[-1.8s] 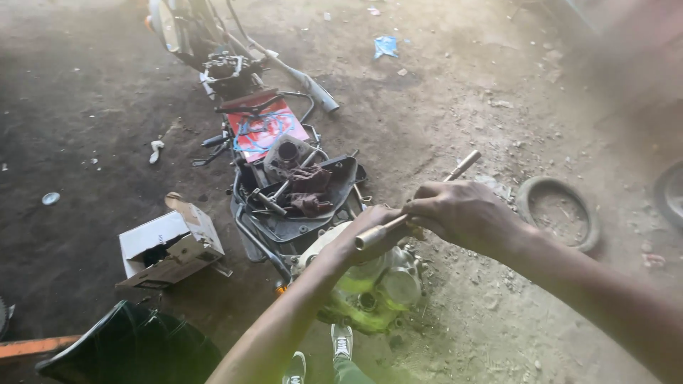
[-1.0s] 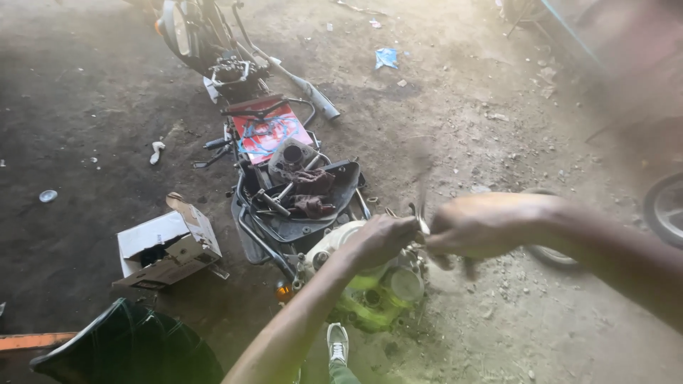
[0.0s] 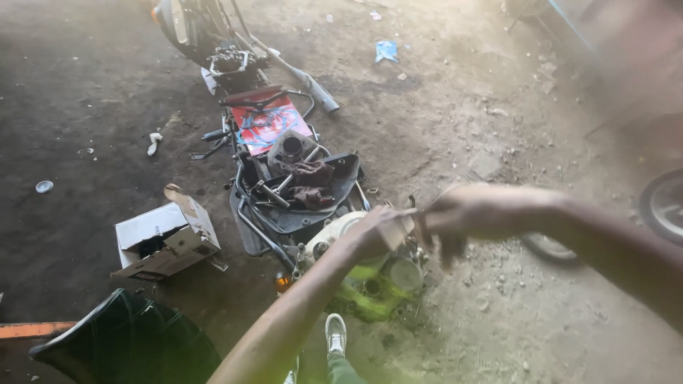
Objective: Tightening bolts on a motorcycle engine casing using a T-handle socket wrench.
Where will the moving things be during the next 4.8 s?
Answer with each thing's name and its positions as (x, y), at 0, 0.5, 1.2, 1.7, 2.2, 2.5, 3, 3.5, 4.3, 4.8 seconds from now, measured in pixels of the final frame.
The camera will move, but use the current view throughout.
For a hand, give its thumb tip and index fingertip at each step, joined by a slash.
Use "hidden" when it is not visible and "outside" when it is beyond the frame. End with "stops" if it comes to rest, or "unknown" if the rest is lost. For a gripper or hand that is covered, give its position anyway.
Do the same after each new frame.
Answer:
metal T-handle socket wrench: (416, 217) (413, 217) (414, 206) (416, 209) (429, 215) (453, 251) (434, 256) (428, 277) (454, 266) (442, 266)
left hand: (410, 231)/(417, 224) (404, 232)/(416, 227) (408, 234)/(414, 230) (409, 235)/(416, 232) (435, 238)/(439, 229) (446, 269)/(449, 271) (439, 272)/(443, 267) (431, 286)/(452, 253) (438, 273)/(435, 268) (440, 280)/(436, 278)
right hand: (426, 225)/(437, 246) (425, 232)/(444, 241) (415, 210)/(423, 223) (415, 224)/(416, 214) (430, 220)/(437, 222) (456, 250)/(457, 249) (430, 265)/(441, 289) (439, 299)/(456, 303) (471, 265)/(482, 263) (449, 288)/(468, 295)

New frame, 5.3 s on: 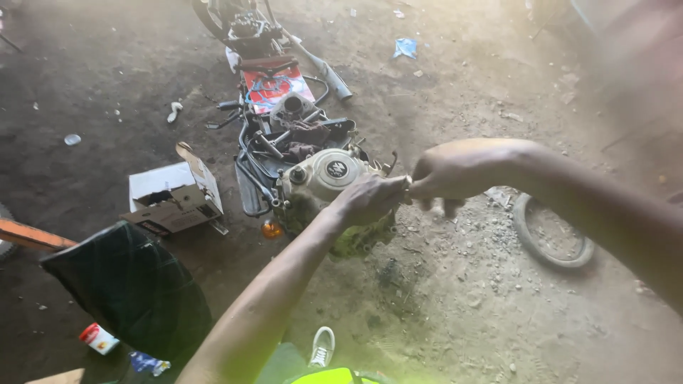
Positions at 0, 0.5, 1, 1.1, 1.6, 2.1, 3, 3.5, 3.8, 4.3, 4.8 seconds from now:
metal T-handle socket wrench: (409, 186) (407, 173) (399, 174) (404, 180) (406, 172) (403, 188) (398, 174) (405, 162) (323, 138) (283, 155) (272, 170)
left hand: (401, 197)/(397, 196) (393, 196)/(397, 192) (404, 194)/(401, 190) (398, 201)/(406, 188) (400, 207)/(413, 180) (405, 196)/(398, 198) (395, 195)/(396, 195) (400, 179)/(400, 174) (313, 149)/(317, 151) (273, 176)/(277, 179) (283, 181)/(296, 176)
right hand: (412, 180)/(425, 194) (413, 173)/(430, 187) (394, 174)/(411, 198) (398, 166)/(405, 186) (406, 180)/(420, 192) (393, 184)/(418, 192) (386, 184)/(397, 180) (394, 150)/(407, 149) (312, 151)/(319, 155) (268, 162)/(270, 162) (235, 160)/(272, 185)

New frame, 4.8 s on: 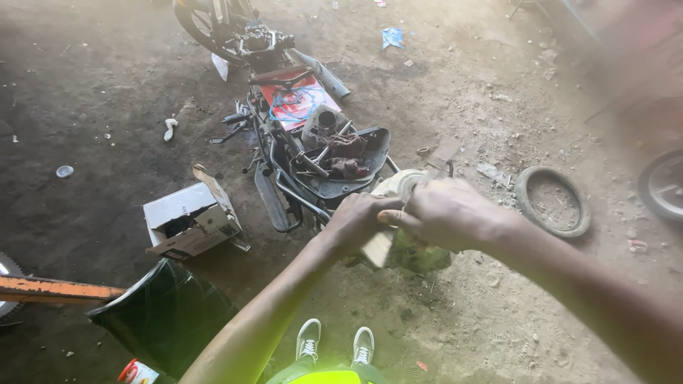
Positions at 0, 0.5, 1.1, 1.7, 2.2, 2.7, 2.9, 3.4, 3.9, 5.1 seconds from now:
metal T-handle socket wrench: (397, 215) (392, 211) (396, 217) (390, 219) (399, 212) (388, 206) (393, 211) (398, 208) (385, 206) (397, 220)
left hand: (394, 220)/(406, 214) (388, 222)/(389, 224) (393, 224)/(401, 219) (394, 226)/(397, 221) (393, 222)/(401, 218) (386, 226)/(390, 223) (384, 224)/(391, 222) (385, 222)/(387, 226) (379, 223)/(388, 227) (381, 230)/(390, 223)
right hand: (381, 217)/(415, 235) (386, 202)/(411, 233) (392, 219)/(413, 246) (402, 219)/(409, 231) (396, 212)/(420, 222) (369, 245)/(374, 253) (392, 215)/(411, 214) (398, 208)/(426, 217) (380, 219)/(397, 229) (412, 223)/(374, 214)

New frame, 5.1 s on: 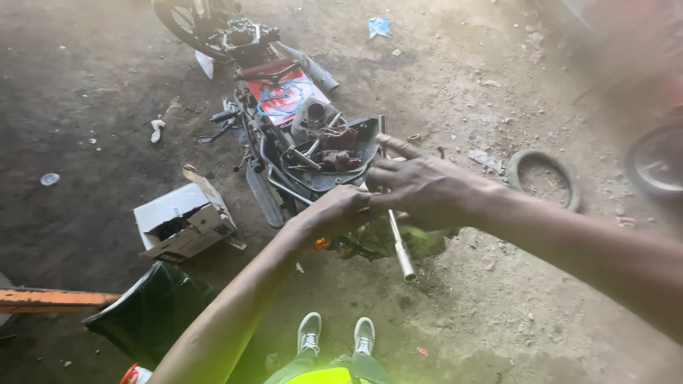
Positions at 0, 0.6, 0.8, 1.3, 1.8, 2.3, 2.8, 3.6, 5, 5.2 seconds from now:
metal T-handle socket wrench: (390, 207) (382, 197) (405, 188) (389, 189) (391, 196) (400, 210) (392, 199) (443, 205) (456, 226) (444, 228)
left hand: (374, 218)/(383, 211) (374, 226)/(371, 182) (383, 229)/(373, 183) (364, 234)/(350, 183) (370, 233)/(351, 186) (373, 233)/(355, 187) (369, 233)/(351, 189) (405, 231)/(410, 205) (436, 230)/(437, 233) (443, 229)/(444, 231)
right hand: (404, 209)/(366, 202) (377, 197)/(384, 204) (386, 202)/(392, 197) (390, 203)/(386, 207) (398, 197)/(378, 212) (391, 207)/(381, 218) (375, 203)/(390, 213) (426, 217)/(426, 212) (452, 246)/(463, 257) (439, 238)/(446, 251)

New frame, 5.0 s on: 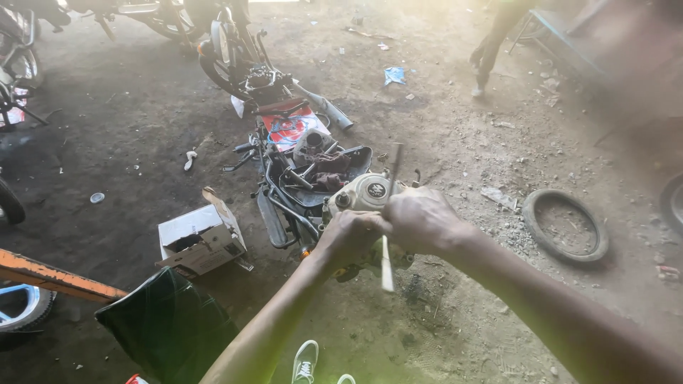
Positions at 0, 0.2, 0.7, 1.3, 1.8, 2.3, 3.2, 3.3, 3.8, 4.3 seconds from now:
metal T-handle socket wrench: (386, 219) (372, 218) (386, 210) (385, 211) (379, 222) (370, 213) (365, 220) (375, 213) (378, 211) (368, 203)
right hand: (367, 228)/(384, 242) (348, 215)/(363, 232) (369, 200)/(399, 209) (366, 188)/(381, 203) (368, 216)/(385, 232) (350, 195)/(365, 215) (353, 212)/(371, 236) (352, 190)/(373, 217) (362, 208)/(382, 225) (344, 183)/(360, 210)

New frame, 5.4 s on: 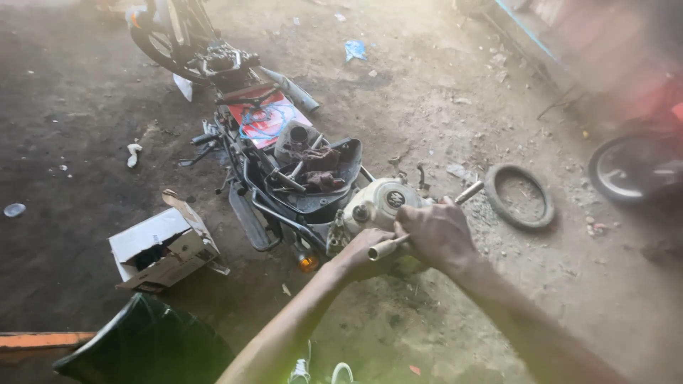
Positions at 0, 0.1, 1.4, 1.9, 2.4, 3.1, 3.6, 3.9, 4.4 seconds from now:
metal T-handle socket wrench: (418, 229) (410, 213) (350, 189) (359, 186) (360, 187) (360, 182) (349, 175) (358, 188) (361, 185)
left hand: (401, 261)/(398, 258) (398, 225)/(405, 229) (351, 215)/(348, 217) (363, 197)/(363, 199) (353, 198)/(352, 201) (355, 197)/(356, 201) (362, 200)/(364, 198) (364, 195)/(360, 197) (358, 203)/(360, 205)
right hand: (409, 237)/(409, 227) (396, 218)/(395, 216) (354, 191)/(348, 196) (363, 190)/(373, 195) (360, 182)/(380, 185) (358, 186)/(378, 188) (350, 178)/(369, 193) (355, 200)/(372, 212) (365, 180)/(374, 185)

